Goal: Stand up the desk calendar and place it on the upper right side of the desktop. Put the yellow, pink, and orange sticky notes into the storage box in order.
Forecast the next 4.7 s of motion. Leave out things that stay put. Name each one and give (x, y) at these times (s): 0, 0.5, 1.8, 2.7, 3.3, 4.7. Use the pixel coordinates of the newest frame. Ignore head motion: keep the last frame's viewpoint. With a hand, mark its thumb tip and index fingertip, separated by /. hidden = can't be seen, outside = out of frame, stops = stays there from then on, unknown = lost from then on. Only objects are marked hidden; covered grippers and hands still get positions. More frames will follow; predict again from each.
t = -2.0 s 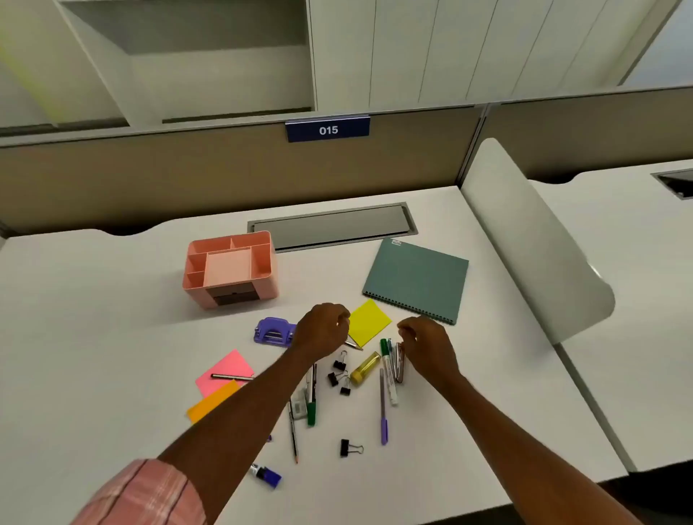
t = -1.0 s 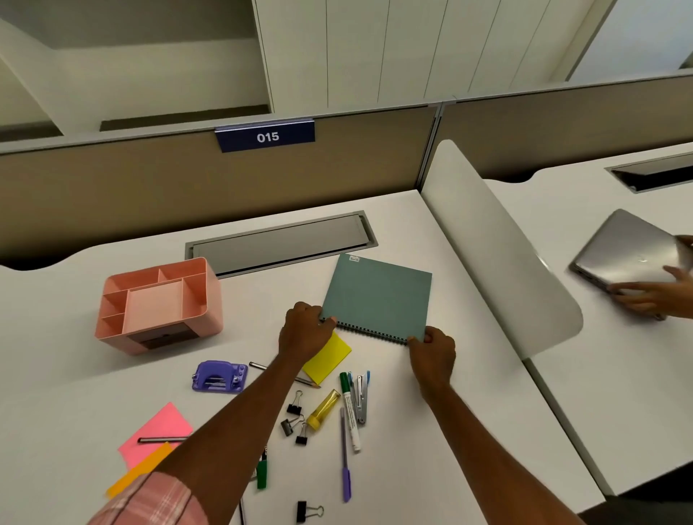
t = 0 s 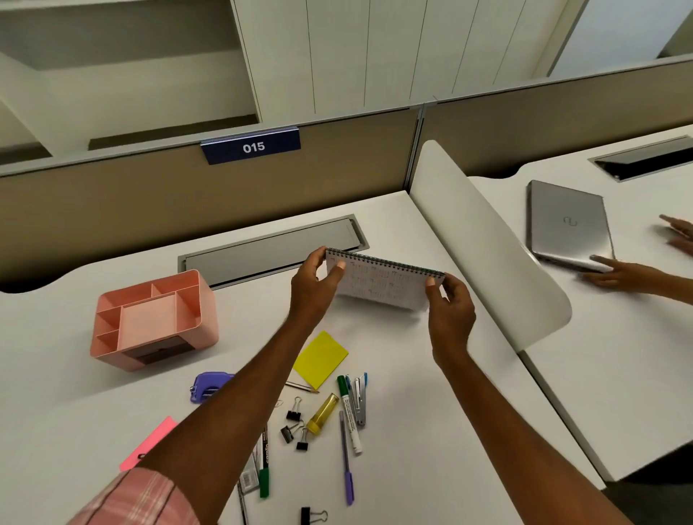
green spiral desk calendar: (383, 281) (388, 269) (396, 267) stops
left hand: (341, 263)/(330, 249) (349, 257)/(338, 233) (346, 302)/(346, 251) (346, 299)/(347, 254) (341, 299)/(321, 266) (257, 414)/(266, 402)
right hand: (434, 279)/(441, 274) (434, 272)/(438, 260) (415, 303)/(426, 286) (412, 306)/(425, 285) (418, 311)/(445, 298) (304, 381)/(328, 348)

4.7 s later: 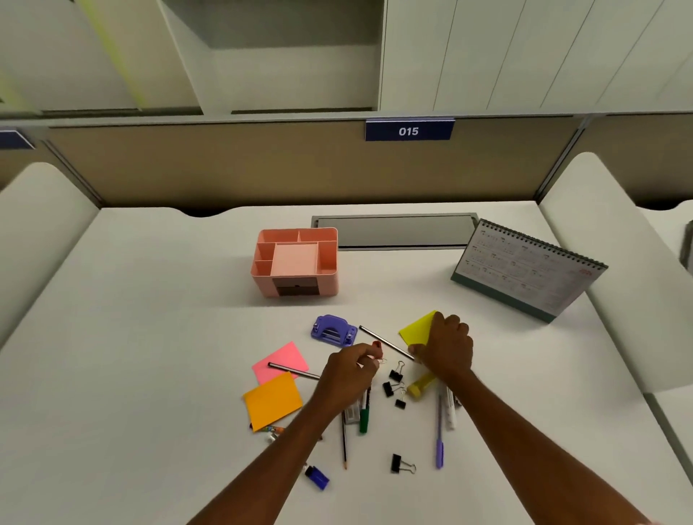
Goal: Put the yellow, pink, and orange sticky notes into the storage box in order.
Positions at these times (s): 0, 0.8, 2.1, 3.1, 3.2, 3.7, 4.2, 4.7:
yellow sticky notes: (419, 330) (369, 296) (314, 234) (317, 229) stops
pink sticky notes: (280, 364) (280, 364) (280, 364) (291, 360) (292, 358) (290, 357) (304, 267) (306, 218)
left hand: (373, 360)/(381, 353) (362, 296)/(356, 276) (283, 254)/(276, 249) (295, 346)/(286, 332) (297, 353)/(287, 337) (291, 345)/(286, 337) (287, 269)/(284, 257) (285, 208)/(286, 200)
right hand: (409, 349)/(437, 327) (374, 290)/(368, 283) (331, 229)/(329, 235) (319, 253)/(318, 250) (309, 292)/(308, 288) (308, 359)/(307, 358) (323, 264)/(321, 260) (330, 208)/(327, 208)

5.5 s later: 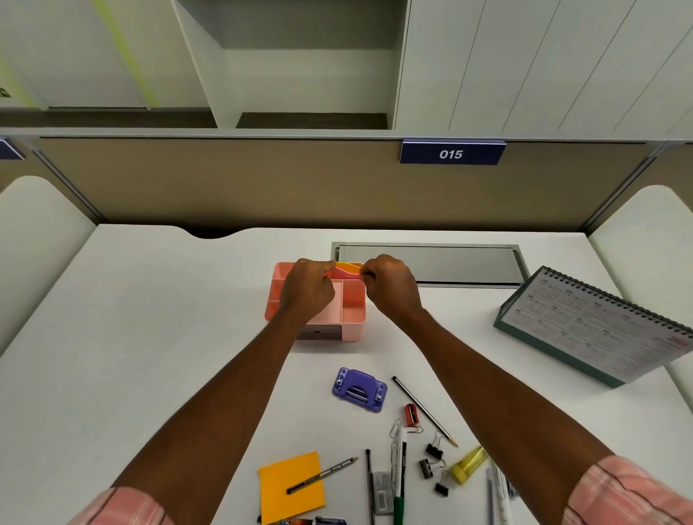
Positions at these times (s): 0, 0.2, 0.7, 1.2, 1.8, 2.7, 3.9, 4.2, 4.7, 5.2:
orange sticky notes: (291, 487) (291, 487) (291, 487) (293, 486) (292, 484) (330, 333) (347, 246) (343, 246) (345, 266) (347, 270)
short dark pencil: (322, 475) (322, 475) (322, 475) (305, 497) (306, 501) (331, 501) stops
left hand: (328, 274)/(330, 258) (329, 283)/(332, 263) (317, 314)/(328, 299) (284, 474)/(282, 440) (261, 474)/(273, 468) (313, 328)/(308, 316) (325, 243)/(324, 238) (323, 237)/(322, 233) (328, 254)/(325, 251) (331, 264)/(328, 257)
right hand: (362, 271)/(365, 275) (360, 273)/(367, 276) (353, 313)/(352, 302) (315, 492)/(310, 445) (307, 503)/(307, 435) (351, 325)/(346, 314) (367, 238)/(365, 232) (362, 238)/(364, 234) (361, 258)/(360, 262) (356, 282)/(362, 271)

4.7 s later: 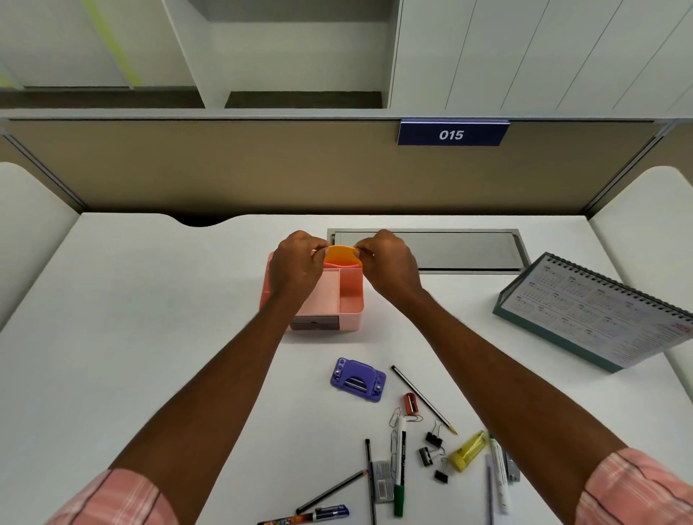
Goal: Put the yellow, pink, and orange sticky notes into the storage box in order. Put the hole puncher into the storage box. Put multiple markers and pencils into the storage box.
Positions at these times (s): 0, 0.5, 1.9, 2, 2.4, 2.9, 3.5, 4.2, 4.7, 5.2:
purple hole puncher: (357, 379) (357, 379) (358, 380) (360, 373) (354, 307) (353, 293) (354, 302) stops
left hand: (324, 243)/(320, 239) (328, 253)/(324, 246) (353, 389)/(344, 375) (354, 381)/(347, 369) (341, 310)/(340, 288) (345, 312)/(344, 281) (342, 320)/(348, 286) (383, 367)/(379, 329) (390, 455)/(401, 431) (395, 467)/(406, 441)
right hand: (358, 247)/(358, 251) (353, 271)/(359, 260) (369, 402)/(368, 358) (371, 391)/(366, 348) (359, 325)/(364, 280) (350, 312)/(352, 279) (356, 315)/(349, 293) (404, 376)/(404, 352) (397, 520)/(398, 476) (417, 504)/(416, 488)

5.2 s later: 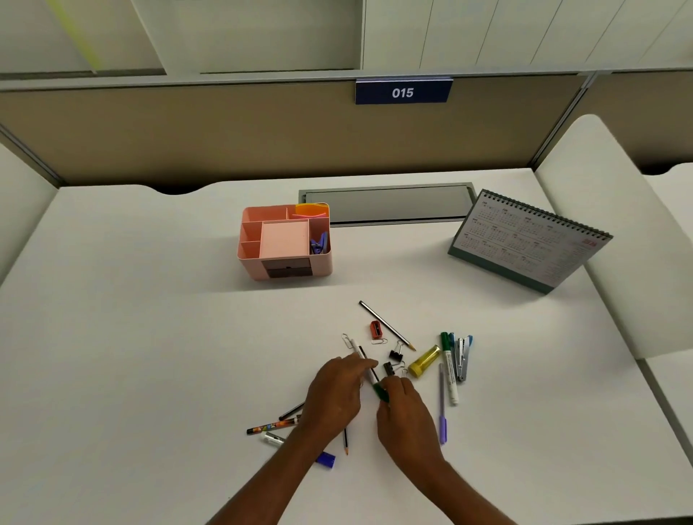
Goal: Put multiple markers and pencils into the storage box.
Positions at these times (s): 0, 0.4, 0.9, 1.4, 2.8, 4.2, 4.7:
green-capped white marker: (369, 371) (373, 363) (294, 289) (219, 213) (244, 218) stops
blue-capped white marker: (300, 450) (300, 450) (300, 450) (295, 449) (344, 386) (241, 217) (246, 224)
left hand: (361, 375)/(371, 356) (384, 385)/(386, 360) (292, 289)/(287, 268) (202, 201)/(197, 190) (327, 295)/(326, 285) (237, 199)/(230, 198) (245, 215)/(239, 212)
right hand: (381, 403)/(379, 391) (383, 385)/(390, 369) (369, 376)/(368, 364) (313, 495)/(315, 462) (339, 381)/(347, 363) (456, 393)/(460, 387) (451, 396)/(455, 384)

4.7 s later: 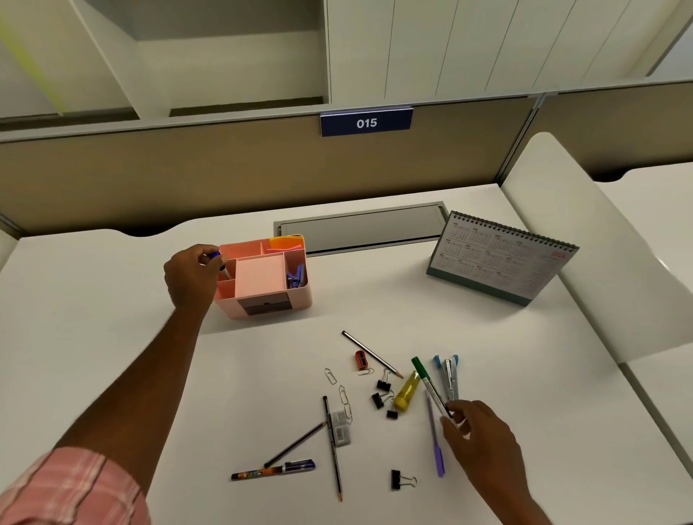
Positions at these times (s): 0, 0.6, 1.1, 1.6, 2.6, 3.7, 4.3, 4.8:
green-capped white marker: (431, 388) (372, 394) (218, 283) (205, 257) hidden (214, 271) stops
long black and silver striped pencil: (372, 354) (372, 354) (372, 354) (372, 354) (372, 354) (304, 325) (189, 306) (184, 272)
left hand: (217, 255)/(211, 252) (355, 359)/(354, 347) (208, 268)/(195, 265) (204, 240)/(192, 235) (244, 259)/(225, 246) (292, 355)/(299, 347) (222, 324)/(218, 307) (202, 273)/(198, 269)
right hand: (443, 424)/(445, 410) (384, 424)/(386, 406) (385, 428)/(382, 417) (402, 434)/(396, 425) (408, 429)/(404, 419) (348, 483)/(336, 463) (353, 511)/(351, 516) (336, 498)/(334, 505)

